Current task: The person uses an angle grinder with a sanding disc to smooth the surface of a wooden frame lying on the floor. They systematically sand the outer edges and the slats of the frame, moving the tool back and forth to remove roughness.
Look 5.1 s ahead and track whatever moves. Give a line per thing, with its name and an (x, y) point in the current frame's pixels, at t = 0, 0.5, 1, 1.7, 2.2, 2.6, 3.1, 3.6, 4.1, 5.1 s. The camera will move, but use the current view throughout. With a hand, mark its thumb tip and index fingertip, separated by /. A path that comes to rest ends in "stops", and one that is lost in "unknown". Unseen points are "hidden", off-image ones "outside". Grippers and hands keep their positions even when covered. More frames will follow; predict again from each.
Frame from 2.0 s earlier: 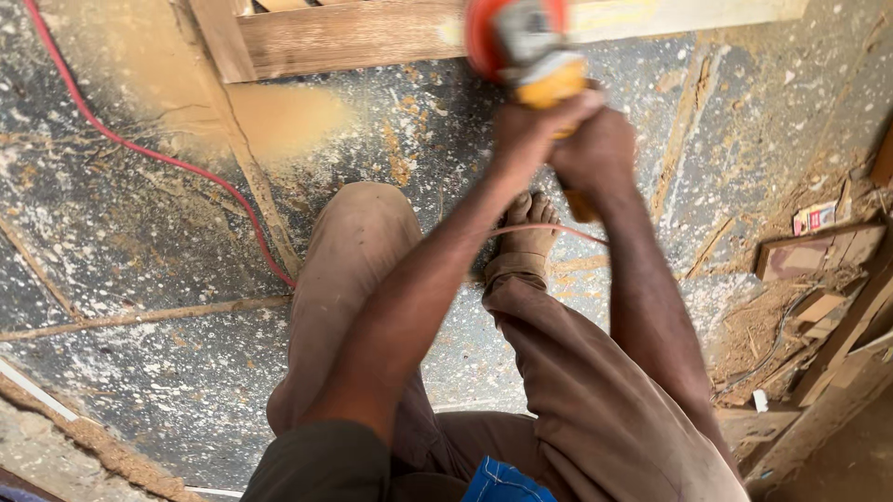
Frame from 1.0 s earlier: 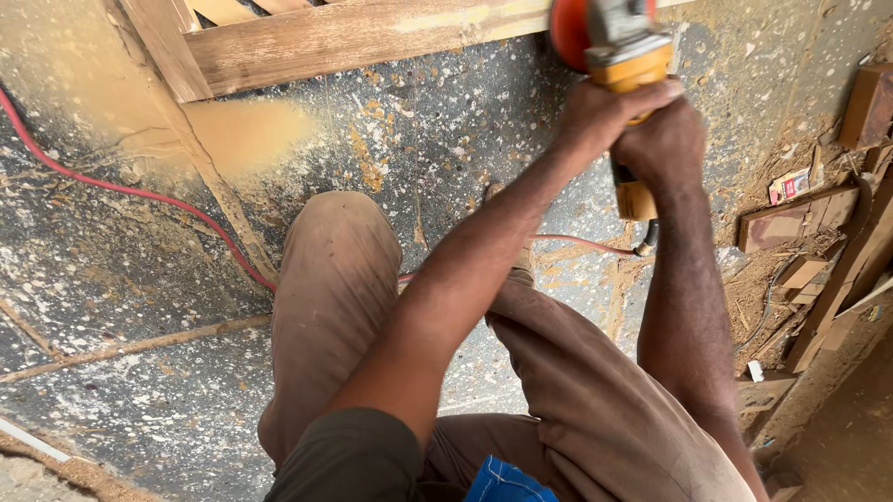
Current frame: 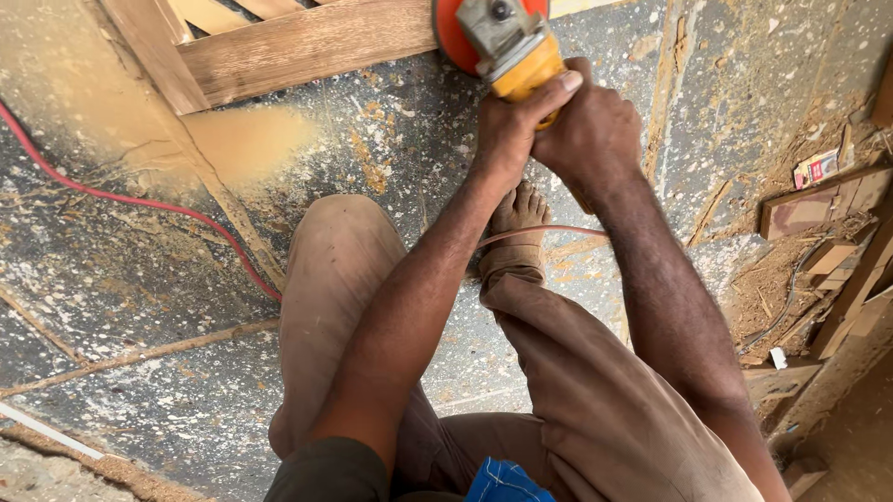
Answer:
yellow angle grinder with orange sanding disc: (526, 72) (643, 59) (514, 81) (645, 80) (722, 62) (559, 54) (731, 104) (599, 75) (716, 61) (695, 44)
left hand: (562, 88)/(557, 73) (680, 77)/(669, 70) (559, 101)/(552, 87) (682, 98)/(668, 87) (760, 81)/(735, 73) (613, 66)/(598, 48) (796, 46)/(771, 44) (654, 92)/(632, 70) (768, 29)/(749, 25) (737, 60)/(719, 47)
right hand: (529, 115)/(565, 77) (633, 101)/(665, 84) (532, 141)/(558, 112) (636, 118)/(675, 83) (691, 109)/(708, 102) (568, 108)/(602, 53) (726, 78)/(748, 73) (606, 127)/(628, 93) (693, 60)/(743, 45) (675, 85)/(722, 53)

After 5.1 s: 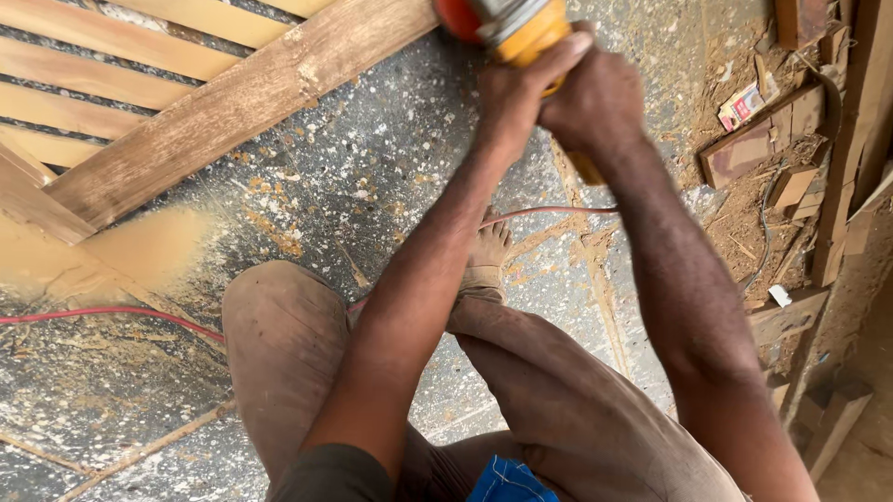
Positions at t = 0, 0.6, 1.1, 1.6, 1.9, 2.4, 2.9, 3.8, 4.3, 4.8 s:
yellow angle grinder with orange sanding disc: (533, 42) (530, 57) (601, 41) (620, 68) (609, 36) (606, 71) (606, 16) (558, 22) (596, 51) (593, 31)
left hand: (567, 52)/(560, 37) (567, 66)/(559, 56) (635, 52)/(611, 52) outside (647, 43)/(623, 40) outside (637, 28)/(610, 25) (605, 38)/(587, 37) (623, 14)/(602, 17) (628, 42)/(603, 48)
right hand: (531, 85)/(567, 41) (538, 107)/(557, 79) (584, 85)/(594, 75) outside (594, 77)/(603, 73) (592, 36)/(605, 32) (589, 61)/(597, 62) (558, 78)/(573, 71) (571, 53)/(593, 53) (577, 76)/(588, 75)

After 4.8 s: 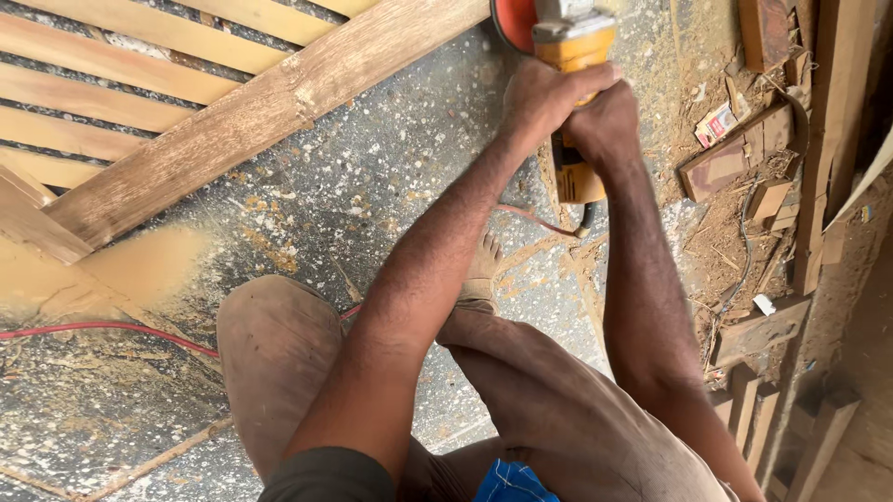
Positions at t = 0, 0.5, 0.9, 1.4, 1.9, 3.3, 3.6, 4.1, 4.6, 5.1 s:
yellow angle grinder with orange sanding disc: (573, 59) (535, 75) (518, 68) (580, 34) (583, 70) (578, 31) (588, 41) (592, 71) (545, 76) (590, 61)
left hand: (606, 70)/(584, 74) (566, 90)/(552, 86) (554, 75)/(543, 70) (616, 37)/(593, 41) outside (612, 32)/(592, 32) (622, 50)/(601, 43) outside (577, 91)/(564, 84) (622, 79)/(597, 75)
right hand: (561, 100)/(570, 99) (528, 125)/(540, 112) (520, 113)/(536, 95) (573, 69)/(582, 75) outside (570, 77)/(584, 73) (573, 85)/(584, 88) outside (532, 122)/(543, 116) (568, 111)/(578, 106)

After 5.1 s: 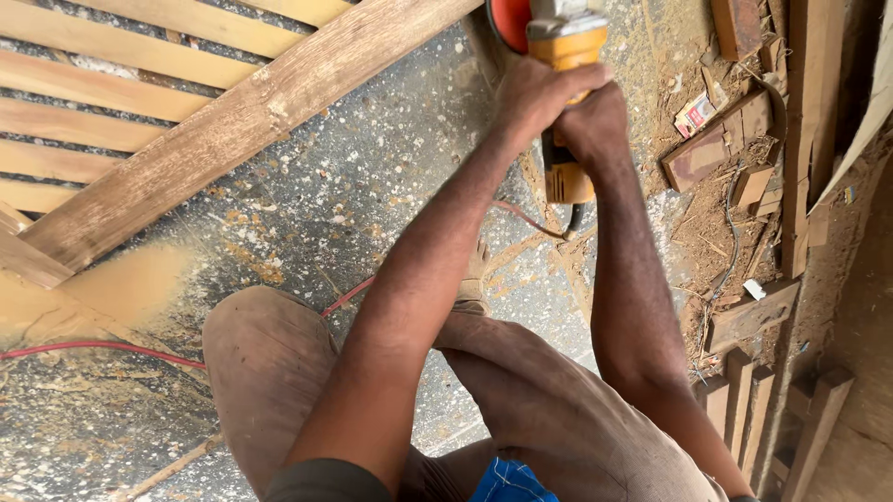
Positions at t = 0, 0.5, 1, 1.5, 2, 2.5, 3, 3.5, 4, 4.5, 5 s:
yellow angle grinder with orange sanding disc: (567, 59) (568, 53) (490, 75) (567, 55) (564, 56) (535, 69) (398, 113) (593, 99) (480, 75) (562, 71) (542, 108)
left hand: (598, 76)/(575, 72) (603, 67)/(579, 59) (528, 83)/(520, 76) (596, 63)/(577, 58) (599, 58)/(576, 54) (566, 79)/(549, 73) (437, 118)/(429, 98) (608, 12)/(592, 10) (523, 82)/(514, 69) (595, 80)/(576, 76) (581, 124)/(560, 116)
right hand: (548, 109)/(558, 104) (550, 104)/(562, 97) (501, 119)/(516, 96) (557, 98)/(567, 92) (555, 95)/(569, 89) (525, 120)/(538, 110) (428, 157)/(439, 103) (558, 50)/(596, 19) (502, 115)/(520, 83) (551, 115)/(560, 105) (536, 153)/(548, 144)

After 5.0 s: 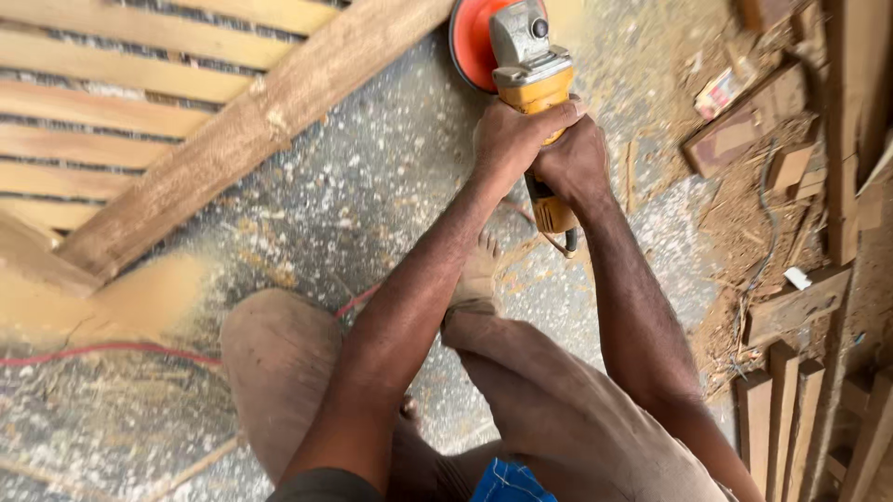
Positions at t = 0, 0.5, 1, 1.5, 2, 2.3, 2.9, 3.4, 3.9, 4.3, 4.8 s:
yellow angle grinder with orange sanding disc: (536, 98) (551, 149) (585, 197) (559, 180) (640, 281) (829, 455) outside hidden hidden hidden hidden
left hand: (574, 111)/(556, 104) (540, 286)/(509, 215) (391, 281)/(362, 255) (352, 262)/(330, 237) (375, 304)/(341, 288) outside/(326, 494) outside outside outside unknown
right hand: (532, 144)/(546, 134) (513, 203)/(534, 162) (545, 250)/(555, 219) (522, 236)/(536, 195) (597, 359)/(632, 267) outside/(803, 439) outside unknown

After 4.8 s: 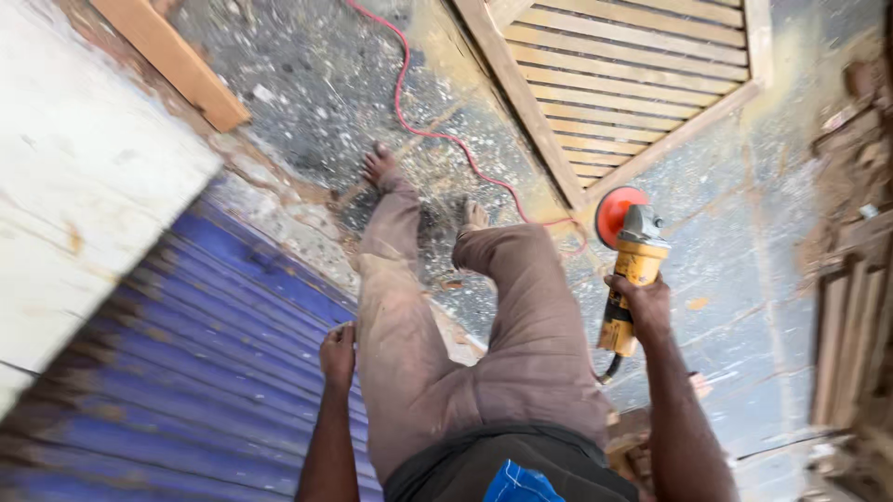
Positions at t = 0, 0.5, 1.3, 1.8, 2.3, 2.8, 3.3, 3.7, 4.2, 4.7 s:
yellow angle grinder with orange sanding disc: (635, 265) (614, 214) outside outside outside outside outside outside outside outside
left hand: (350, 322)/(352, 329) (260, 191)/(254, 197) outside outside outside outside outside outside outside outside
right hand: (610, 276)/(622, 267) (590, 217)/(600, 217) outside outside outside outside outside outside outside outside

